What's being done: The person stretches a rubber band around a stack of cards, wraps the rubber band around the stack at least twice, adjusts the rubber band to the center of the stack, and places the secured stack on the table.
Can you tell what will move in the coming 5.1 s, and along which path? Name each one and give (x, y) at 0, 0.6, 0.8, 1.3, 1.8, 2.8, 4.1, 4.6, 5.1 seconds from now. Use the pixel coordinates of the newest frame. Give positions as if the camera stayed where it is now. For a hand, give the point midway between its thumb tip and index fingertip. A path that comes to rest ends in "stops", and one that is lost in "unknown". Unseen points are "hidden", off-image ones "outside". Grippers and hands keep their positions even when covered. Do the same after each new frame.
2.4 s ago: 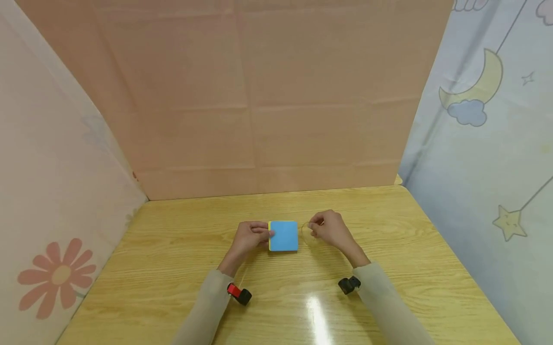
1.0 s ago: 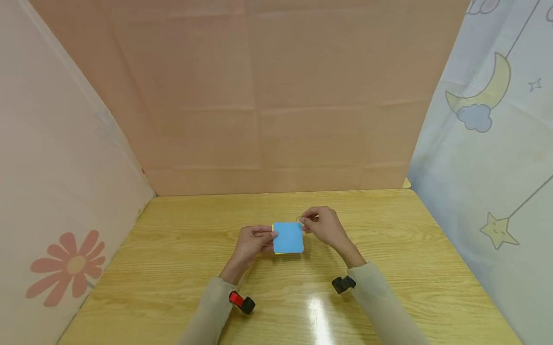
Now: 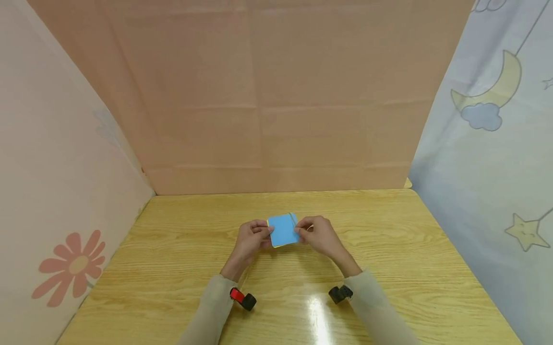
stack of blue cards: (283, 230) (279, 226) (279, 225) (278, 223) (277, 220) (282, 219) (286, 218) (288, 224) (289, 227)
left hand: (275, 230) (271, 227) (270, 226) (269, 223) (268, 220) (273, 220) (276, 220) (280, 225) (280, 226)
right hand: (299, 233) (298, 238) (297, 240) (296, 248) (296, 261) (287, 247) (310, 230) (308, 236) (306, 242)

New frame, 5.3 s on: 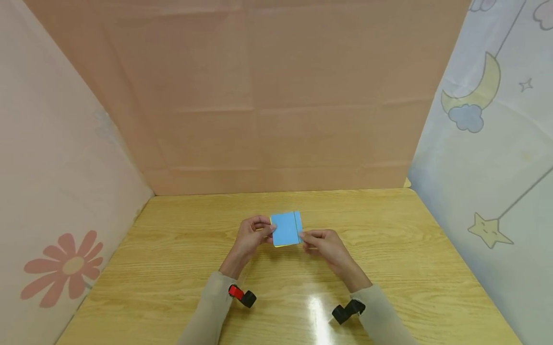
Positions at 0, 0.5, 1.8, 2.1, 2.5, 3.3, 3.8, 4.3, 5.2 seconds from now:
stack of blue cards: (286, 229) (293, 240) (291, 242) (291, 243) (291, 242) (290, 245) (289, 245) (289, 246) (293, 249)
yellow rubber band: (297, 227) (303, 240) (301, 243) (301, 243) (301, 243) (300, 246) stops
left hand: (279, 229) (284, 238) (283, 238) (285, 239) (285, 247) (283, 249) (282, 249) (282, 249) (286, 250)

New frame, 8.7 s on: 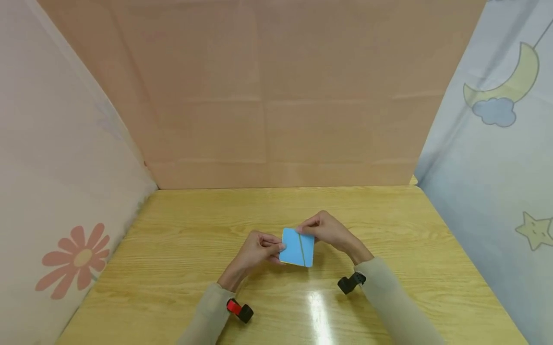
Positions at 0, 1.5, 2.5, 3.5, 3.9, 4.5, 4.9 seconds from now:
stack of blue cards: (297, 247) (293, 237) (297, 235) (304, 225) (305, 224) stops
yellow rubber band: (302, 248) (298, 237) (302, 235) (308, 225) stops
left hand: (292, 250) (285, 242) (290, 239) (316, 243) (326, 244) (321, 243) (314, 241)
right hand: (301, 234) (311, 232) (315, 232) (324, 222) stops

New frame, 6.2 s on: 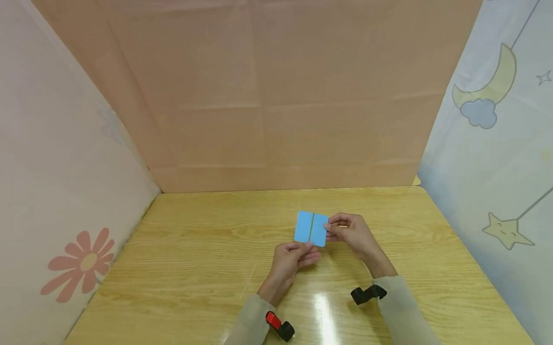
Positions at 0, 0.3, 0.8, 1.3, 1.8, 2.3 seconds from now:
stack of blue cards: (311, 229) (311, 229) (313, 230) (309, 237) (301, 237) (298, 230)
yellow rubber band: (311, 229) (311, 229) (313, 230) (309, 237) (301, 237) (298, 230)
left hand: (319, 248) (319, 249) (315, 248) (297, 236) (292, 235) (290, 228)
right hand: (331, 228) (330, 228) (332, 228) (328, 233) (319, 232) (315, 227)

